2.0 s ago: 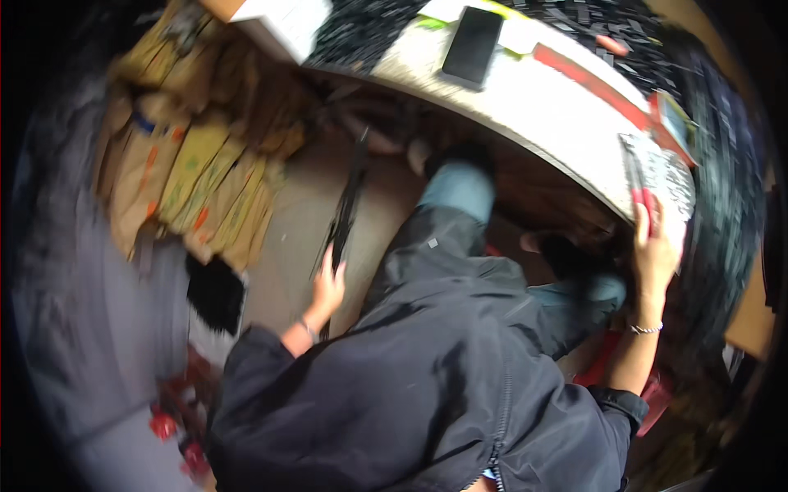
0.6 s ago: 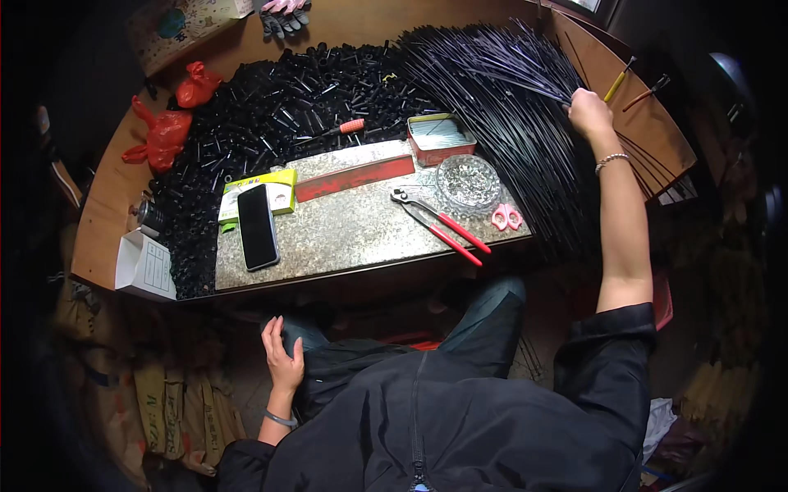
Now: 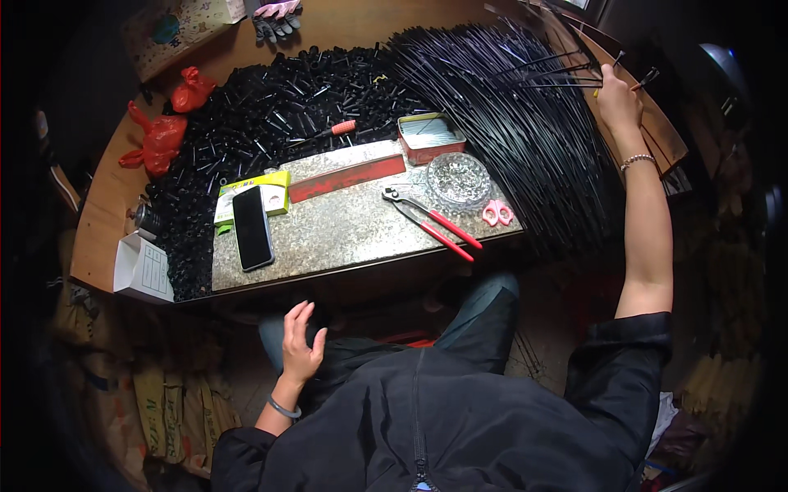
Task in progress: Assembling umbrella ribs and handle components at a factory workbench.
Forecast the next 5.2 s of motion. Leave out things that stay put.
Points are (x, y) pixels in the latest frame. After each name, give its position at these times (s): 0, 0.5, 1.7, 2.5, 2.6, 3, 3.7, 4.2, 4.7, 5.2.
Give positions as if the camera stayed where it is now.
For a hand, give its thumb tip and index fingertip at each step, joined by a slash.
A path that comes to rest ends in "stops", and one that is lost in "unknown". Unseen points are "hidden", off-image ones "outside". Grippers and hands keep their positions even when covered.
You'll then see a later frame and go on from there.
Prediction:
small set of black umbrella ribs: (573, 76) (487, 35) (291, 167) (316, 182) (304, 190) (310, 208) (269, 189) (283, 167) (323, 137) (352, 175)
single black umbrella rib: hidden hidden hidden hidden hidden hidden (557, 111) (571, 79) (532, 85) hidden
left hand: (324, 330)/(313, 305) (522, 149)/(419, 56) (307, 144)/(309, 106) (338, 177)/(333, 136) (323, 175)/(333, 150) (341, 183)/(351, 147) (287, 163)/(290, 153) (313, 146)/(315, 105) (350, 127)/(344, 89) (379, 172)/(384, 149)
right hand: (609, 83)/(605, 72) (519, 69)/(515, 42) (424, 147)/(405, 120) (353, 171)/(333, 151) (344, 176)/(327, 160) (331, 166)/(335, 143) (549, 106)/(559, 107) (578, 90)/(578, 90) (542, 89)/(536, 100) (447, 301)/(421, 289)

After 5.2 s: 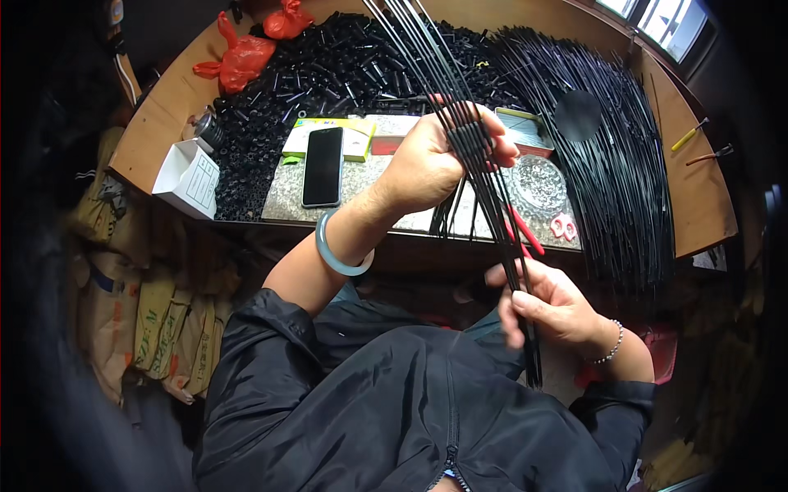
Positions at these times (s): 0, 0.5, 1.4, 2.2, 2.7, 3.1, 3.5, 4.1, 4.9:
small set of black umbrella ribs: (469, 143) (458, 168) (431, 230) stops
short silver binding wire: hidden hidden hidden hidden hidden (516, 119) (448, 136) (444, 136) (434, 134)
left hand: (499, 149)/(505, 130) (429, 133)/(438, 121) (427, 246)/(464, 240) (430, 249)/(464, 240) (432, 248)/(466, 241) (430, 246)/(470, 244) (433, 247)/(469, 241) (439, 249)/(468, 242) (433, 249)/(469, 242)
right hand: (521, 289)/(495, 272) (485, 278)/(474, 276) (519, 130)/(522, 125) (441, 118)/(440, 115) (516, 136)/(516, 132) (516, 119)/(517, 116) (454, 133)/(455, 132) (450, 134)/(452, 134) (443, 134)/(445, 131)

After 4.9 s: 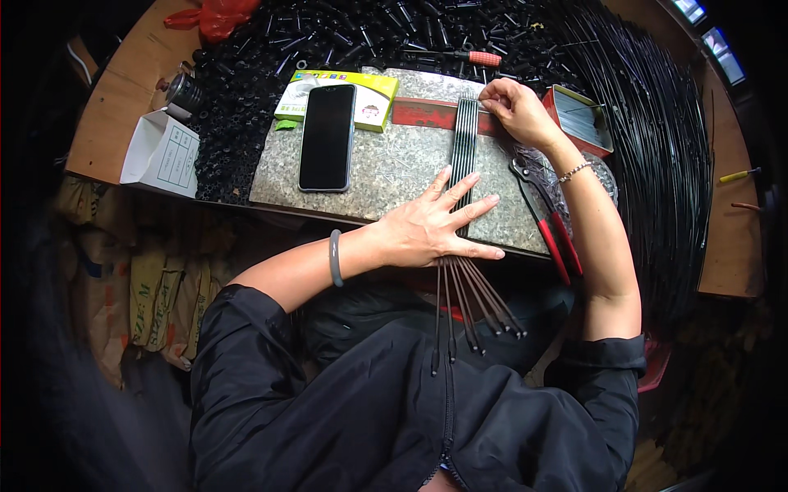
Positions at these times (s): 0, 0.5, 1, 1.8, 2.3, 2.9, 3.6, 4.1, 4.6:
short silver binding wire: (474, 101) (535, 82) (576, 105) (490, 99) (484, 98) (486, 101) (478, 98) (471, 98) (469, 101)
right hand: (485, 103)/(487, 100) (541, 90)/(545, 87) (579, 103)/(580, 100) (494, 98)/(500, 103) (490, 97)/(496, 103) (491, 97)/(497, 102) (486, 97)/(489, 100) (484, 96)/(480, 96) (551, 92)/(555, 90)

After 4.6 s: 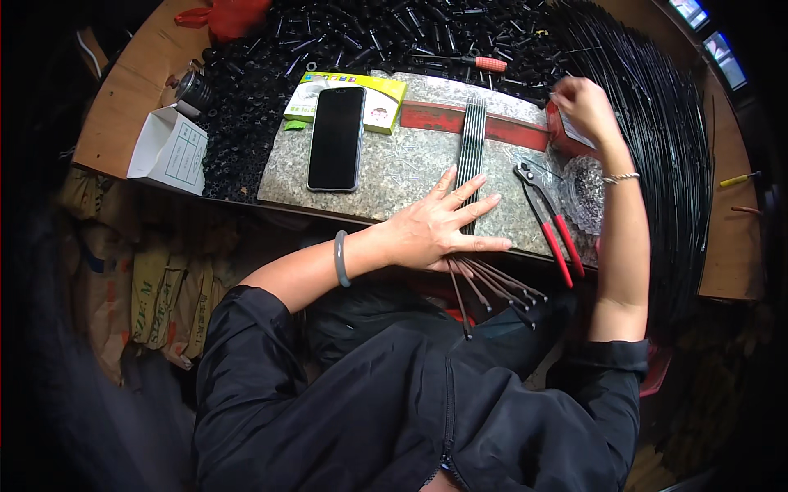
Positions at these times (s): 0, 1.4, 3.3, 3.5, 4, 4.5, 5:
small set of black umbrella ribs: (465, 224) (485, 254) hidden hidden (505, 266) (461, 362) (470, 361)
short silver binding wire: (475, 105) (475, 105) hidden hidden hidden (514, 251) (521, 255)
short silver binding wire: hidden (555, 308) hidden hidden hidden (529, 273) (539, 272)
left hand: (465, 269)/(508, 245) (509, 300)/(524, 280) (483, 348)/(481, 308) (568, 413)/(583, 327) (545, 464)/(589, 345) (394, 47)/(408, 43) (506, 79)/(499, 73)
right hand: (554, 98)/(558, 96) (585, 312)/(591, 311) (474, 345)/(497, 330) (464, 306)/(461, 302) (498, 299)/(462, 280) (524, 266)/(494, 276) (534, 266)/(502, 273)

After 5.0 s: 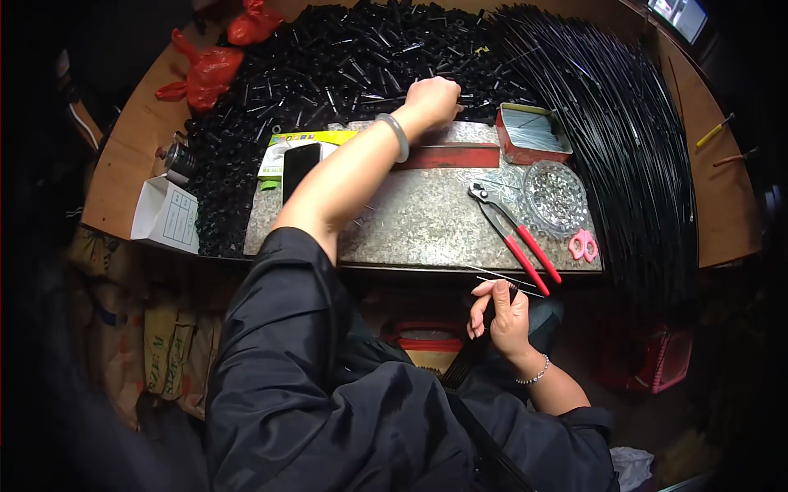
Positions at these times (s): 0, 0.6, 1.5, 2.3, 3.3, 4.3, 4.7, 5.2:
small set of black umbrella ribs: (453, 384) (445, 403) (432, 416) hidden (433, 414) stops
short silver binding wire: (499, 274) (472, 287) (465, 300) hidden (461, 296) stops
short silver binding wire: (511, 287) (484, 301) (466, 317) hidden (461, 312) stops
small black plastic top notch: hidden (417, 198) (433, 293) (430, 288) (434, 288) (435, 293) (431, 287) (438, 297)
black plastic umbrella runner tube: hidden (397, 202) (399, 290) (394, 289) (397, 281) (394, 284) (396, 285) (393, 293)
left hand: (456, 106)/(448, 101) (431, 204)/(443, 205) (423, 292)/(444, 278) (424, 289)/(443, 273) (431, 287)/(445, 279) (425, 293)/(444, 268) (426, 289)/(439, 285) (431, 303)/(449, 291)
right hand: (503, 281)/(475, 294) (471, 319)/(452, 320) (450, 338)/(431, 334) unknown

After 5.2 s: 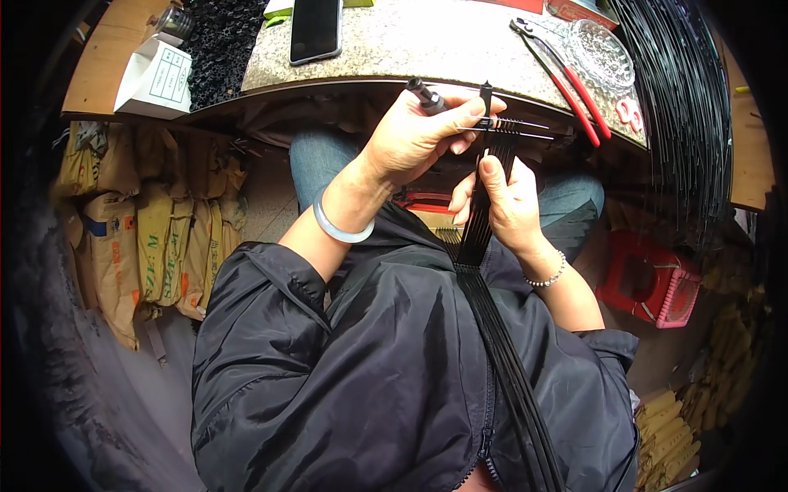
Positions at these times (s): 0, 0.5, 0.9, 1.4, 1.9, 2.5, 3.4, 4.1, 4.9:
short silver binding wire: (504, 121) (502, 118) (507, 122) (508, 122) (505, 121) (484, 121) (493, 117) (496, 120) (498, 125)
small black plastic top notch: (485, 106) (490, 107) (482, 104) (484, 107) (486, 110) (475, 111) (475, 121) (476, 122) hidden
black plastic umbrella runner tube: (427, 97) (414, 127) (417, 121) (425, 113) (426, 109) (416, 49) (485, 76) (484, 76) (491, 87)
left hand: (477, 109)/(497, 103) (440, 104)/(476, 101) (477, 132)/(479, 103) (474, 132)/(482, 116) (470, 130)/(478, 126) (421, 43)/(451, 44) (491, 84)/(491, 81) (482, 95)/(498, 102) (490, 154)/(503, 95)
right hand: (487, 159)/(464, 158) (486, 157)/(462, 146) (484, 158)/(467, 151) (501, 155)/(461, 165) (510, 147)/(453, 182) (494, 140)/(462, 197) (499, 140)/(462, 192) (501, 142)/(463, 192) (507, 144)/(470, 194)

